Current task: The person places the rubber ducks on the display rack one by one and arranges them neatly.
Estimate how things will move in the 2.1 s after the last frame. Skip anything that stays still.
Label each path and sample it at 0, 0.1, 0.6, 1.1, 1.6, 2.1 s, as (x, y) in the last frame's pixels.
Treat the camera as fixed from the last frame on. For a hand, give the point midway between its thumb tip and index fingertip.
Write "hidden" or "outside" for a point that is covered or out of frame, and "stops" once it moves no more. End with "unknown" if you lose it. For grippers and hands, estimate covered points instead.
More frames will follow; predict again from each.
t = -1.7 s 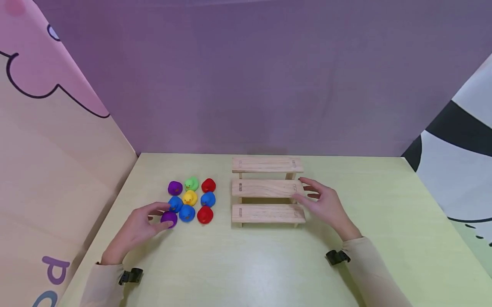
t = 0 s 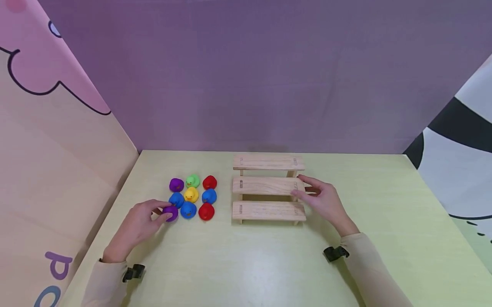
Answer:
purple rubber duck: (171, 213) (171, 213) (178, 208) (190, 201) (199, 194) (212, 186)
left hand: (184, 209) (184, 209) (192, 204) (203, 198) (210, 191) (223, 186)

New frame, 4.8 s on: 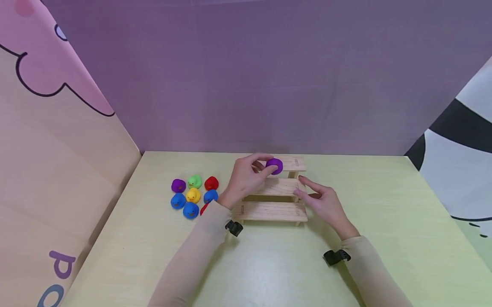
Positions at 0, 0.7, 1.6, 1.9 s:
purple rubber duck: (274, 166) (283, 161) stops
left hand: (283, 163) (295, 157) stops

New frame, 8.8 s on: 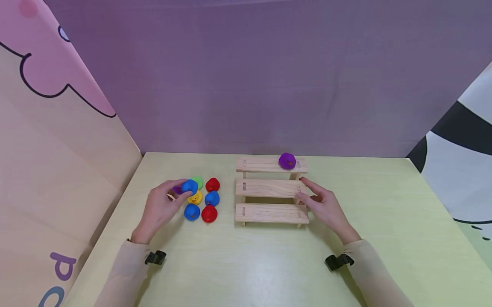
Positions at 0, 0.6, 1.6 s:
blue rubber duck: (190, 188) (198, 182) (218, 173)
left hand: (201, 187) (210, 181) (228, 173)

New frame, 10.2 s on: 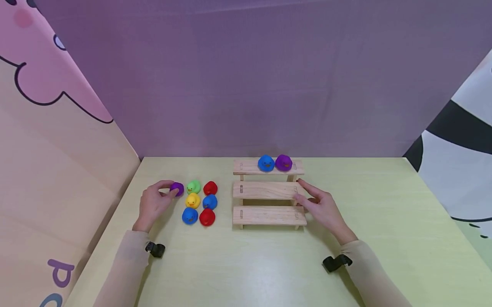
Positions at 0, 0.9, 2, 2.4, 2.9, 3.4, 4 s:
purple rubber duck: (177, 189) (182, 182) (195, 178) (199, 176) (210, 172) (221, 168) (239, 164)
left hand: (188, 186) (193, 179) (204, 175) (209, 174) (220, 170) (231, 166) (248, 162)

